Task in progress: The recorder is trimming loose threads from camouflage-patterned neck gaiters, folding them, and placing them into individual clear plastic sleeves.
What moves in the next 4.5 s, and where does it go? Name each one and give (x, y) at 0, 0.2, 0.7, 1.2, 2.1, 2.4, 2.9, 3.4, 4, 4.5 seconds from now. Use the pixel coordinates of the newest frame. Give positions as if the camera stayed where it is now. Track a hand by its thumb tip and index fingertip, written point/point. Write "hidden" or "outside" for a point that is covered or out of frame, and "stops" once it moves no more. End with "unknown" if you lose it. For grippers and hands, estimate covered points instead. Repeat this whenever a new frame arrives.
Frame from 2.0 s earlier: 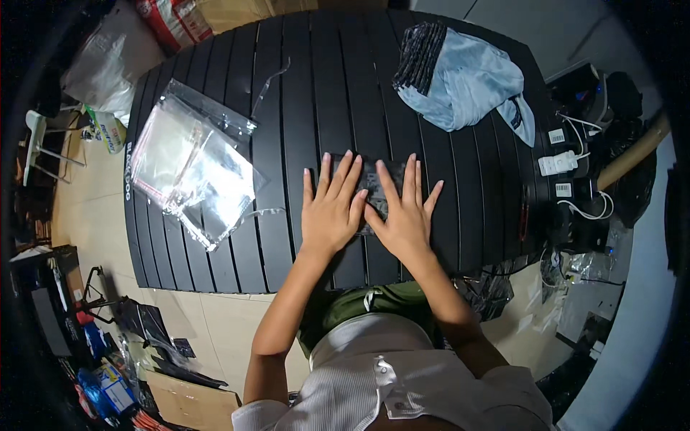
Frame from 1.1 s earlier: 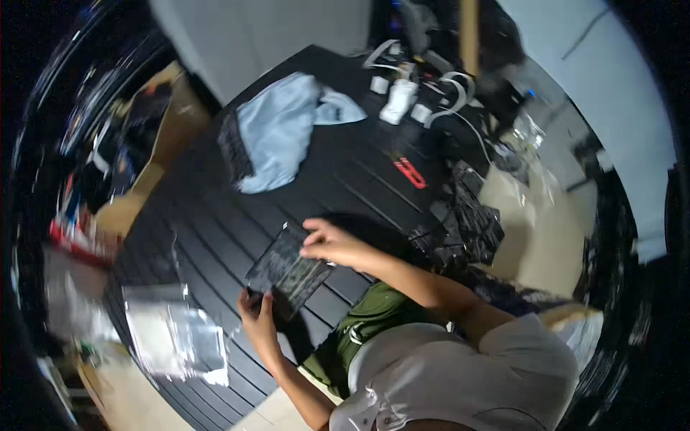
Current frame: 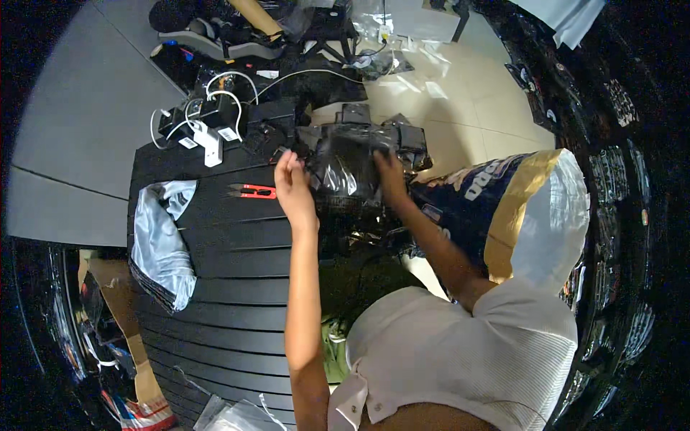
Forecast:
dark folded gaiter in clear plastic sleeve: (347, 170) (346, 186) hidden hidden hidden hidden hidden hidden hidden hidden
light blue camouflage neck gaiter: hidden hidden hidden hidden (156, 231) (148, 233) (82, 257) (51, 254) (147, 340) (190, 381)
left hand: (298, 158)/(293, 148) (277, 192)/(273, 181) (226, 268)/(222, 260) (197, 280)/(185, 276) (219, 240)/(202, 228) (197, 251)/(181, 248) (194, 251)/(189, 251) (174, 269)/(175, 268) (223, 395)/(206, 394) (221, 417)/(209, 387)
right hand: (380, 153)/(386, 149) (388, 174)/(405, 169) (289, 130)/(292, 115) (178, 252)/(169, 238) (184, 269)/(176, 258) (151, 250)/(163, 243) unknown

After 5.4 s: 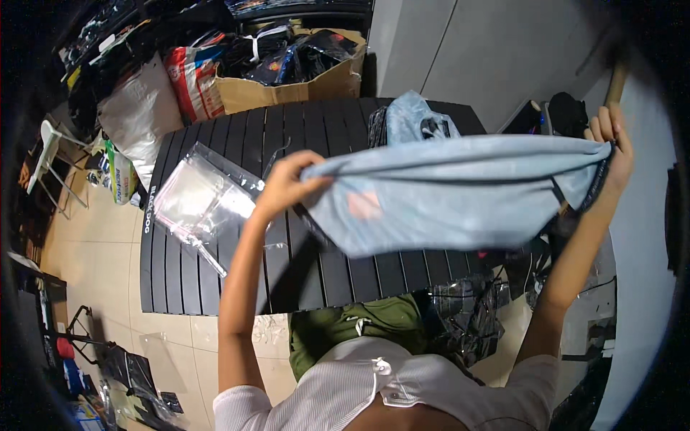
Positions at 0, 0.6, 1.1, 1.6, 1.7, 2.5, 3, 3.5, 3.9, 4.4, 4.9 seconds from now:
light blue camouflage neck gaiter: (453, 194) (366, 217) (369, 241) (365, 256) (364, 256) (357, 245) (364, 243) stops
red thread snips: (480, 238) (480, 238) (480, 238) (479, 237) (477, 235) (375, 250) (358, 275) (352, 271) (369, 264) (360, 274) (355, 272)
left hand: (324, 179)/(324, 172) (264, 264)/(260, 260) (263, 291)/(261, 293) (276, 265)/(272, 275) (276, 257)/(272, 265) (310, 270)/(285, 248) (336, 282)/(321, 254) (342, 289)/(319, 254) (340, 287)/(336, 266) (335, 278)/(325, 259) (338, 280)/(313, 254)
right hand: (614, 115)/(616, 129) (464, 235)/(467, 235) (467, 253)/(473, 252) (479, 241)/(484, 243) (477, 240)/(482, 245) (373, 262)/(369, 262) (346, 287)/(360, 278) (346, 281)/(365, 282) (361, 272)/(378, 276) (359, 285)/(368, 282) (353, 283)/(366, 283)

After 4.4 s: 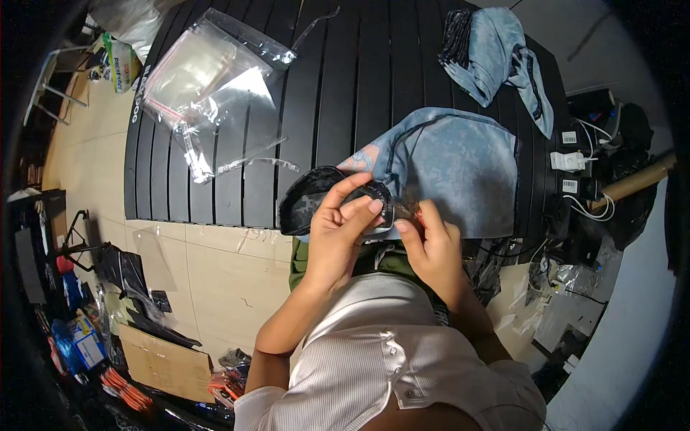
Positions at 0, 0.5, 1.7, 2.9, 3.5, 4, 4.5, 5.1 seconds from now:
left hand: (374, 205)/(362, 172) (378, 210)/(347, 161) (379, 212)/(367, 178) (379, 216)/(350, 170) (385, 224)/(357, 179) (382, 222)/(351, 173) stops
right hand: (400, 221)/(412, 217) (394, 216)/(409, 218) (400, 218)/(412, 217) (403, 229)/(413, 229) (405, 224)/(417, 230) (403, 234)/(413, 233) (399, 226)/(410, 228) (396, 221)/(409, 226)

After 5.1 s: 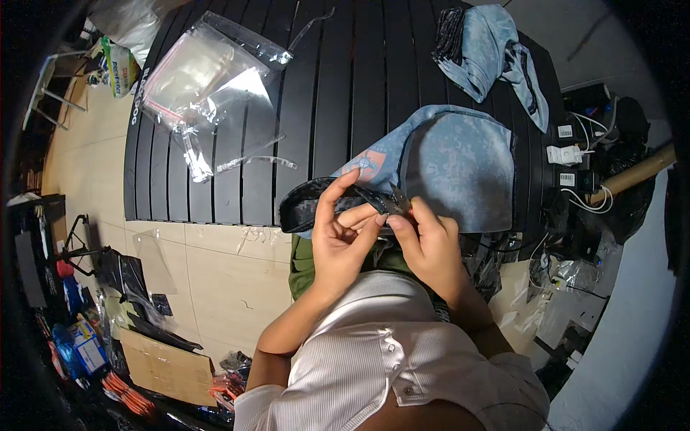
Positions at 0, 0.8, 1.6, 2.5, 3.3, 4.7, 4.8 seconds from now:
light blue camouflage neck gaiter: (423, 164) (416, 177) (406, 167) (428, 151) outside (419, 159) (421, 161)
red thread snips: (404, 203) (499, 153) (544, 156) (531, 189) hidden hidden hidden
left hand: (377, 220)/(347, 172) (307, 176)/(301, 162) (281, 169)/(256, 117) (426, 160)/(442, 138) unknown
right hand: (393, 215)/(406, 220) (488, 151)/(497, 135) (538, 124)/(538, 131) (513, 192)/(508, 169) (489, 140)/(489, 128) (448, 220)/(456, 219) (438, 227)/(450, 224)

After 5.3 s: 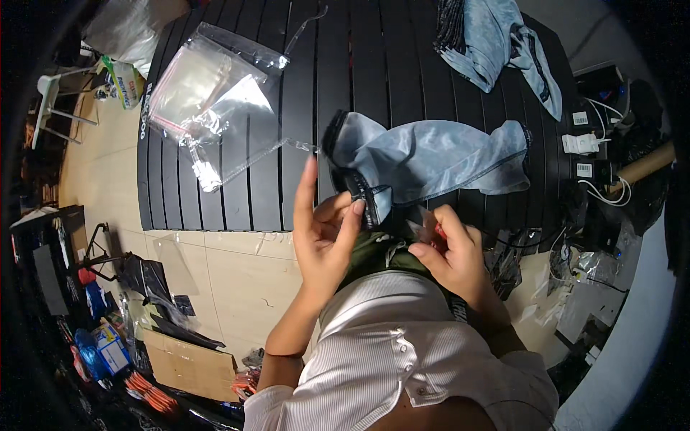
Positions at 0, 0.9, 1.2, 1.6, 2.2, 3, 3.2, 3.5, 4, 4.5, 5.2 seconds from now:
light blue camouflage neck gaiter: (429, 159) (432, 160) (433, 160) (431, 161) (435, 162) (431, 162) (433, 162) (437, 161) (393, 205) (429, 196) (426, 194)
red thread snips: (433, 230) (415, 215) (415, 216) (431, 220) (418, 217) (436, 216) hidden hidden hidden hidden (391, 229)
left hand: (356, 207)/(332, 165) (383, 223)/(342, 164) (386, 226)/(334, 166) (386, 225)/(337, 166) (390, 230)/(335, 171) (381, 227)/(342, 173) (363, 217)/(356, 184) (350, 209)/(332, 165) (213, 314)/(159, 222) (321, 205)/(313, 171) (330, 224)/(326, 196)
right hand: (406, 247)/(429, 231) (401, 231)/(418, 222) (398, 229)/(417, 222) (409, 229)/(430, 230) (401, 229)/(420, 226) (429, 222)/(441, 227) (508, 175)/(510, 186) (540, 148)/(539, 156) (617, 163)/(612, 157) (560, 135)/(554, 156) (371, 240)/(383, 222)

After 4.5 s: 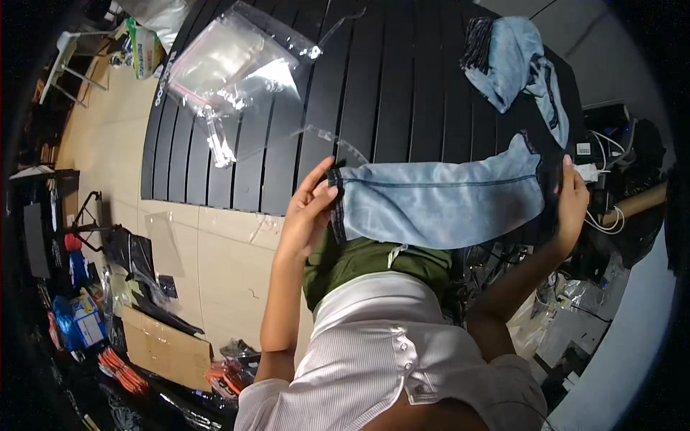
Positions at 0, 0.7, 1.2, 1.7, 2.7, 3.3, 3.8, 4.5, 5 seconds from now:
light blue camouflage neck gaiter: (440, 200) (440, 196) (443, 198) (445, 198) (447, 199) (447, 199) (446, 199) (453, 194) (459, 194)
red thread snips: hidden (402, 227) (401, 227) (404, 228) (406, 231) (404, 230) (443, 248) (420, 222) (431, 215)
left hand: (336, 195)/(331, 162) (345, 213)/(344, 187) (357, 221)/(352, 188) (361, 223)/(356, 188) (360, 226)/(356, 193) (361, 229)/(357, 197) (360, 227)/(356, 195) (372, 228)/(373, 199) (393, 233)/(391, 211)
right hand: (564, 160)/(556, 179) (382, 234)/(395, 219) (385, 237)/(395, 221) (388, 237)/(396, 222) (389, 240)/(399, 225) (388, 241)/(399, 226) (433, 256)/(431, 238) (397, 213)/(401, 210) (405, 206)/(408, 204)

